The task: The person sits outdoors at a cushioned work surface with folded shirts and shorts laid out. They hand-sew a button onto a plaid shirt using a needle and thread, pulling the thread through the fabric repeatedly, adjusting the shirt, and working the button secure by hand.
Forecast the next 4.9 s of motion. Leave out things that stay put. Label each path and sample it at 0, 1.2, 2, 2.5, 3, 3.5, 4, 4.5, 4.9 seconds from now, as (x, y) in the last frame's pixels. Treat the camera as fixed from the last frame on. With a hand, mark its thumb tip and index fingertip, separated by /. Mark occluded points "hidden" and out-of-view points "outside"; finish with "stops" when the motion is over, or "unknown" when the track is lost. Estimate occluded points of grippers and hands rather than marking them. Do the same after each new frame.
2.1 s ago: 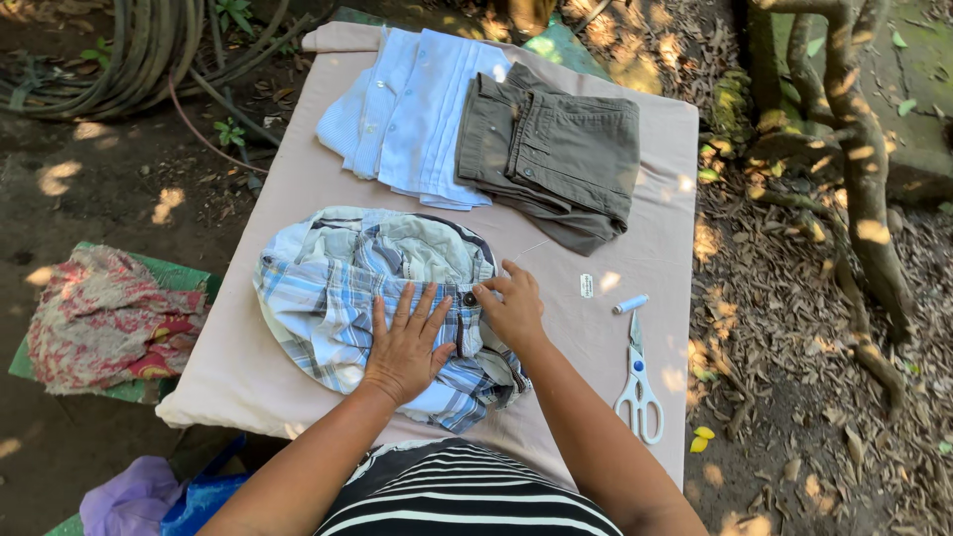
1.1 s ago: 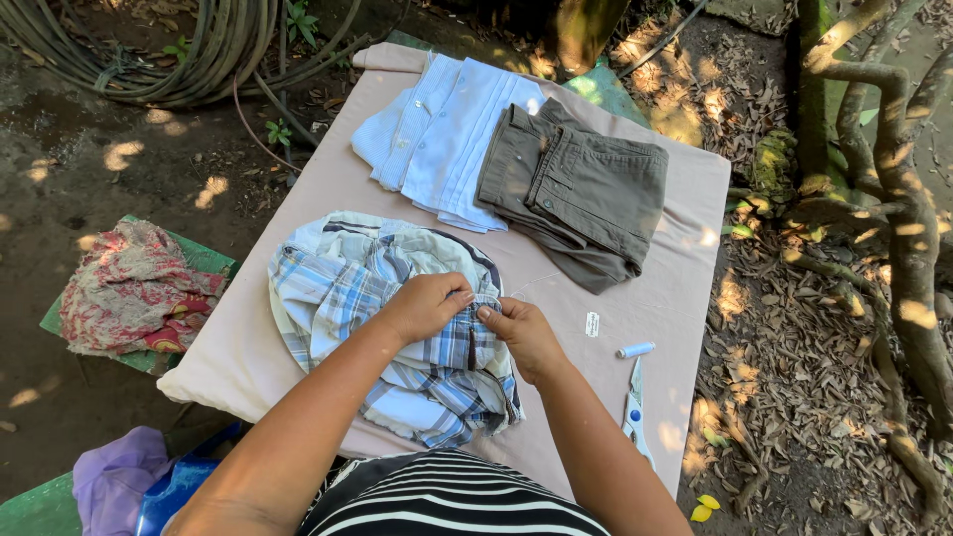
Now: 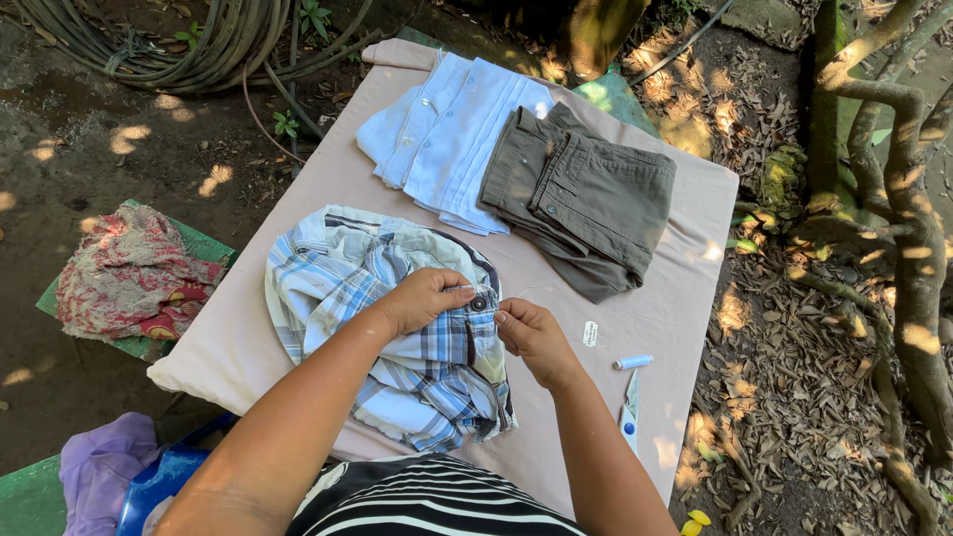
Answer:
blue plaid garment: (387, 323) (400, 322) (399, 320) (396, 311) (400, 307) (402, 313) (399, 320) stops
threaded sewing needle: (496, 308) hidden (486, 301) (519, 274) (559, 276) (700, 220) (575, 263) (472, 298) (480, 311)
dark round button: (478, 302) (462, 296) (457, 307) hidden hidden hidden hidden hidden hidden
left hand: (472, 296)/(476, 299) (458, 305)/(472, 289) (452, 324)/(470, 291) (519, 301)/(523, 276) (490, 269)/(495, 274) (461, 263)/(463, 265) (439, 305)/(424, 288) (448, 291)/(443, 272) (445, 302)/(455, 293)
right hand: (497, 313)/(491, 320) (533, 280)/(532, 287) (514, 288)/(508, 289) (533, 274)/(524, 274) (615, 246)/(603, 245) (683, 231)/(674, 224) (607, 239)/(600, 238) (482, 294)/(475, 298) (497, 304)/(487, 311)

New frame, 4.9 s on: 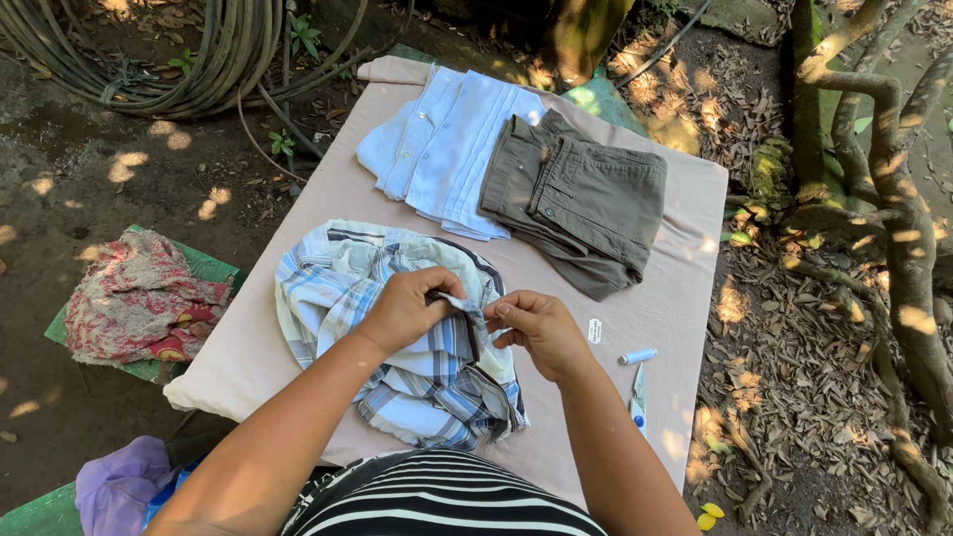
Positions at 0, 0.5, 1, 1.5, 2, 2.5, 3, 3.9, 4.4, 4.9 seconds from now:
threaded sewing needle: (484, 314) (495, 314) (482, 320) (482, 312) (488, 313) (487, 304) (491, 306) (490, 311) (486, 311) (452, 292)
left hand: (449, 307)/(459, 298) (443, 320)/(454, 318) (445, 319)/(457, 317) (447, 321)/(460, 317) (468, 312)/(474, 307) (475, 304)/(476, 304) (473, 302)/(478, 302) (473, 302)/(479, 306) (468, 318)/(473, 305) (470, 314)/(467, 292)

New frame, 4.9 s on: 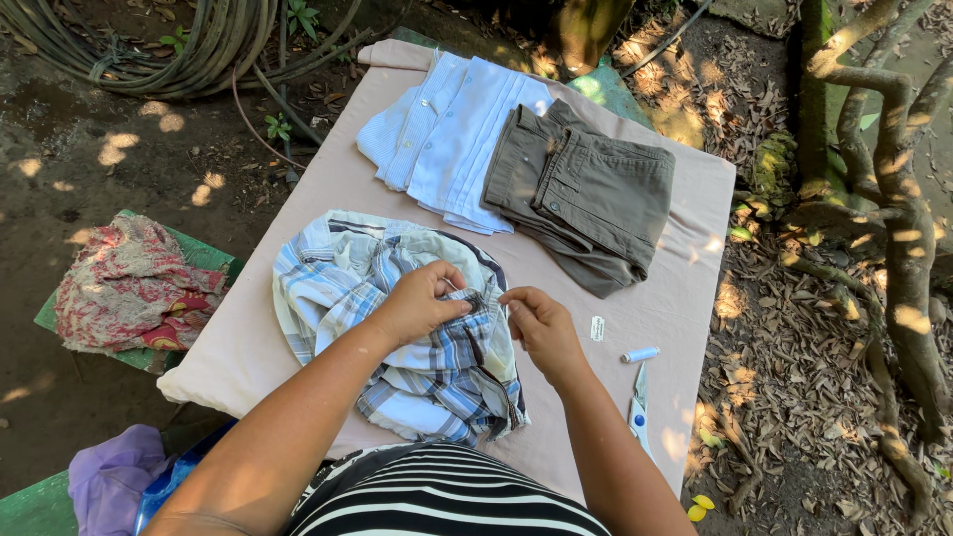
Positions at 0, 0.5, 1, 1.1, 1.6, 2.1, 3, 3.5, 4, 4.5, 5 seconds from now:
threaded sewing needle: (450, 284) (484, 313) (480, 313) (480, 313) (479, 313) hidden hidden hidden hidden hidden hidden
left hand: (467, 307)/(465, 285) (466, 313)/(464, 299) (466, 312)/(464, 300) (466, 312)/(464, 299) (466, 312)/(463, 299) (467, 313)/(461, 298) (474, 336)/(479, 320) (477, 347)/(483, 331) (475, 343)/(484, 330) (470, 351)/(483, 337) (473, 351)/(485, 339)
right hand: (509, 303)/(499, 303) (495, 326)/(493, 320) (489, 327)/(486, 321) (488, 328)/(485, 322) (488, 329)/(484, 321) (485, 332)/(492, 336) (487, 343)/(486, 334) (503, 358)/(498, 339) (495, 375)/(492, 373) (548, 353)/(525, 339) (539, 351)/(510, 333)

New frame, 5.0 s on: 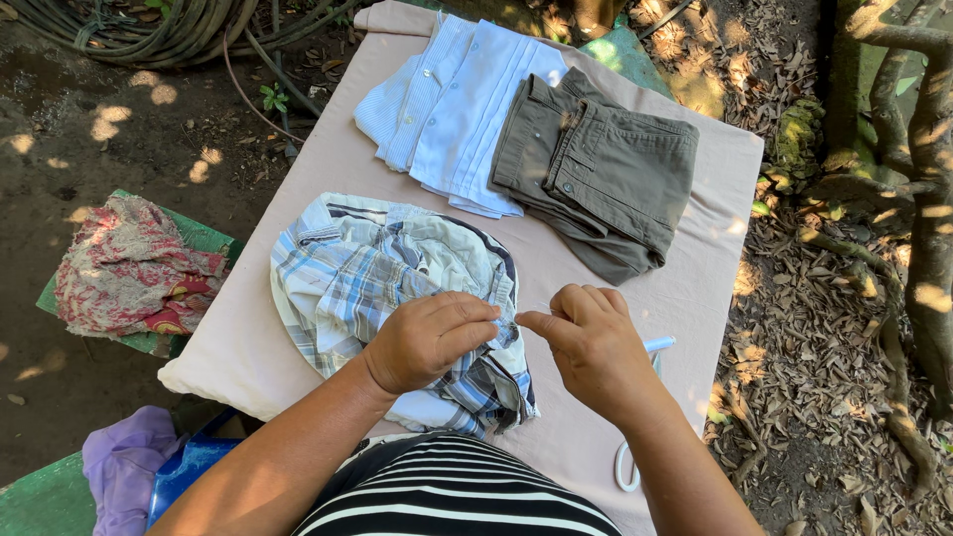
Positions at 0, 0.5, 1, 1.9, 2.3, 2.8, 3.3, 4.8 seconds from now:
left hand: (480, 336)/(493, 325) (483, 335)/(495, 322) (489, 331)/(488, 308) (482, 331)/(480, 313) (481, 331)/(480, 311) (479, 326)/(479, 309) (480, 324)/(480, 306) (473, 312)/(470, 296)
right hand: (549, 337)/(519, 319) (553, 329)/(521, 317) (507, 324)/(495, 314) (508, 331)/(484, 320) (494, 326)/(482, 319) (495, 319)/(486, 319) (495, 318)/(486, 318) (493, 314)/(481, 303)

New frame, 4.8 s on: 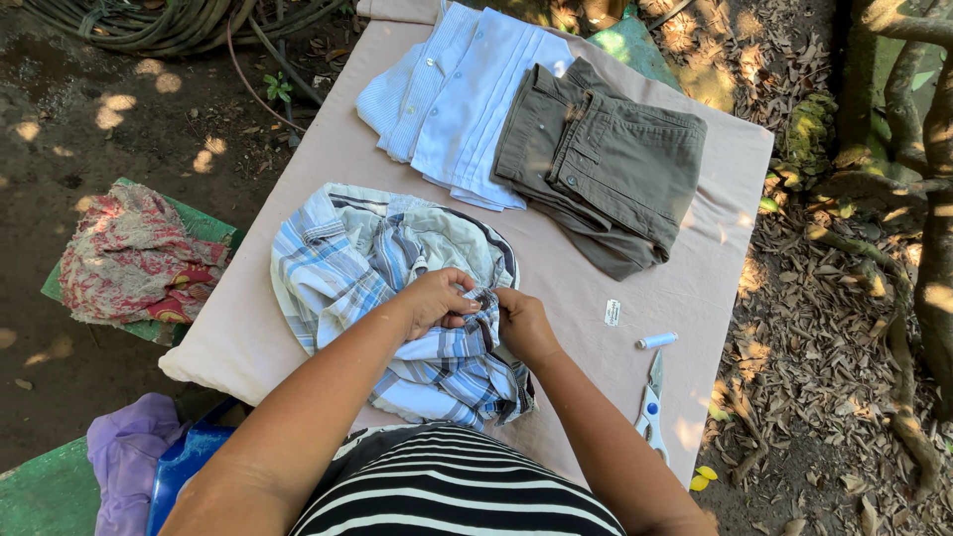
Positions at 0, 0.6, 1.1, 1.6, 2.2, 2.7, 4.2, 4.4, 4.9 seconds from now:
left hand: (476, 305)/(473, 289) (481, 309)/(490, 295) (475, 303)/(484, 300) (474, 303)/(483, 298) (478, 315)/(476, 297) (472, 333)/(479, 307) (480, 318)/(482, 312) (480, 310)/(485, 309) (484, 306)/(484, 305)
right hand: (496, 307)/(484, 296) (503, 303)/(494, 296) (499, 306)/(490, 296) (501, 308)/(490, 300) (501, 320)/(493, 305) (505, 332)/(491, 315) (499, 320)/(491, 309) stops

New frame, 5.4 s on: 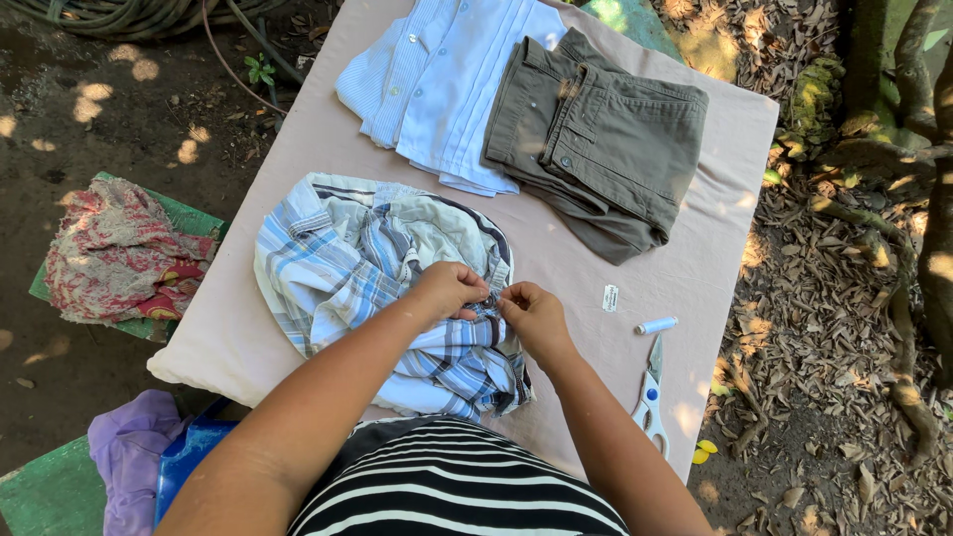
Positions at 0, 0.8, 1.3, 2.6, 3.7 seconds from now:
blue plaid garment: (390, 293) (401, 285) (409, 281) (391, 288) (382, 296)
threaded sewing needle: (497, 301) (478, 252) (563, 278) hidden hidden
dark round button: hidden hidden (469, 229) (478, 276) hidden
left hand: (484, 293)/(484, 290) (474, 250)/(477, 233) (463, 214)/(467, 212) (464, 266)/(480, 255) (464, 304)/(478, 286)
right hand: (499, 304)/(501, 303) (488, 263)/(483, 253) (578, 271)/(567, 272) (478, 294)/(493, 279) (482, 365)/(463, 350)

